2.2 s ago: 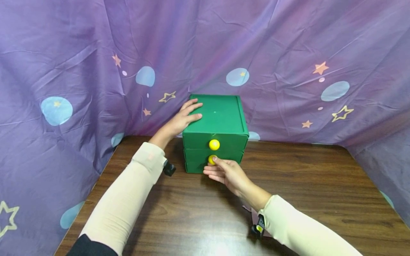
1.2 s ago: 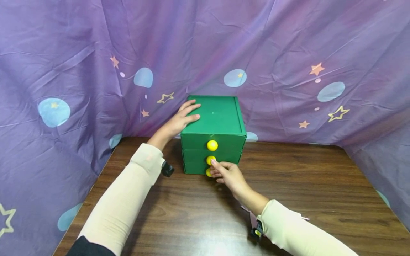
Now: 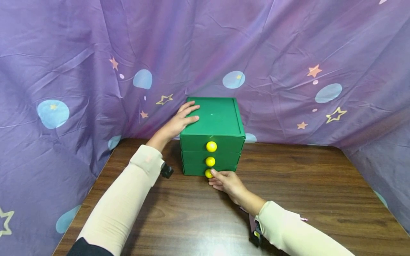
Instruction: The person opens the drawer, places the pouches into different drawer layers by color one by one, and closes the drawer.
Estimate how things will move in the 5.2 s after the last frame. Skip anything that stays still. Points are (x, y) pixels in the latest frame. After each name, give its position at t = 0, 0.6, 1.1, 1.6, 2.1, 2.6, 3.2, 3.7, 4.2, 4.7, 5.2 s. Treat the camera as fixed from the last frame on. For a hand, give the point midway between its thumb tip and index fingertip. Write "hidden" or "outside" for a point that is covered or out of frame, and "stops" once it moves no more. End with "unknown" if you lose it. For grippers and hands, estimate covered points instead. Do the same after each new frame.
green drawer with yellow knob: (209, 170) (209, 170) (208, 169) (208, 171) (209, 173) (209, 176) (210, 180) (210, 183) stops
right hand: (216, 172) (215, 173) (214, 174) (214, 175) (214, 178) (215, 183) (214, 190) (214, 198) (214, 203) (214, 204) (217, 208)

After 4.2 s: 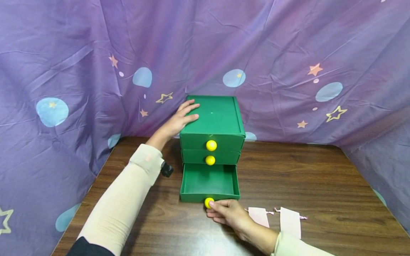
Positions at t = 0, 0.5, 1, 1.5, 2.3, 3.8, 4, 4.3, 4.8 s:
right hand: (214, 202) (214, 203) (217, 207) (224, 214) (241, 216) (259, 217) stops

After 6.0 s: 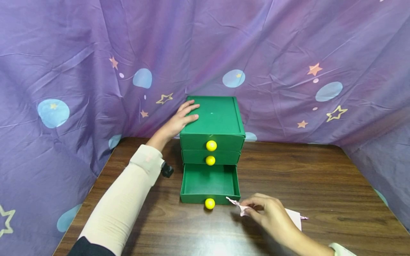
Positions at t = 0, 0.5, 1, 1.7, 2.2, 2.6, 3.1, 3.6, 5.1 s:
pink drawstring pouch: (243, 209) (236, 201) (227, 194) (212, 187) (205, 185) (203, 182) (203, 181) (200, 185) (200, 187)
right hand: (247, 206) (240, 198) (231, 191) (218, 182) (213, 179) (211, 177) (210, 176) (207, 180) (213, 174)

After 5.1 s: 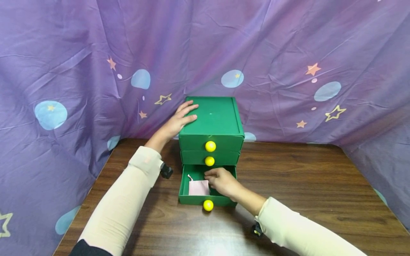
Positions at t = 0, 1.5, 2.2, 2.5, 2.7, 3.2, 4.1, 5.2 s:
pink drawstring pouch: (288, 218) (288, 218) (288, 218) (288, 218) (288, 218) (288, 218) (288, 218) (294, 227)
right hand: (212, 175) (230, 180) (242, 182) (249, 184) (253, 185) (267, 189) (284, 202) (291, 211)

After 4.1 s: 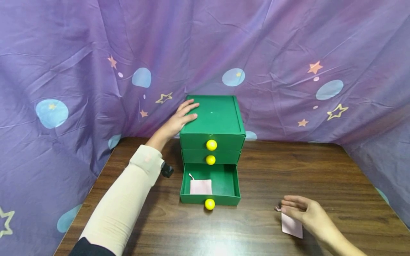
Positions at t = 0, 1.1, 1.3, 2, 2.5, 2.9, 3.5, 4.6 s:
pink drawstring pouch: (291, 223) (296, 226) (296, 225) (292, 224) (286, 219) (279, 213) (272, 210) (261, 201)
right hand: (285, 201) (293, 210) (292, 210) (290, 209) (289, 206) (286, 202) (279, 200) (272, 192)

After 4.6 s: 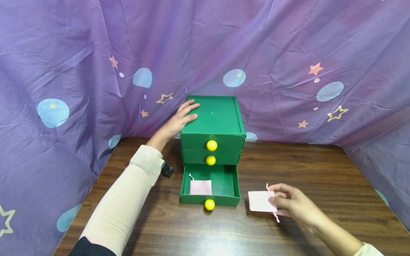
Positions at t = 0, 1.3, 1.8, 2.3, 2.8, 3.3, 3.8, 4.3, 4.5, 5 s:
pink drawstring pouch: (262, 201) (248, 187) (239, 184) (231, 183) (225, 184) (224, 186) (225, 186) (222, 187) stops
right hand: (272, 193) (257, 181) (251, 179) (244, 178) (236, 179) stops

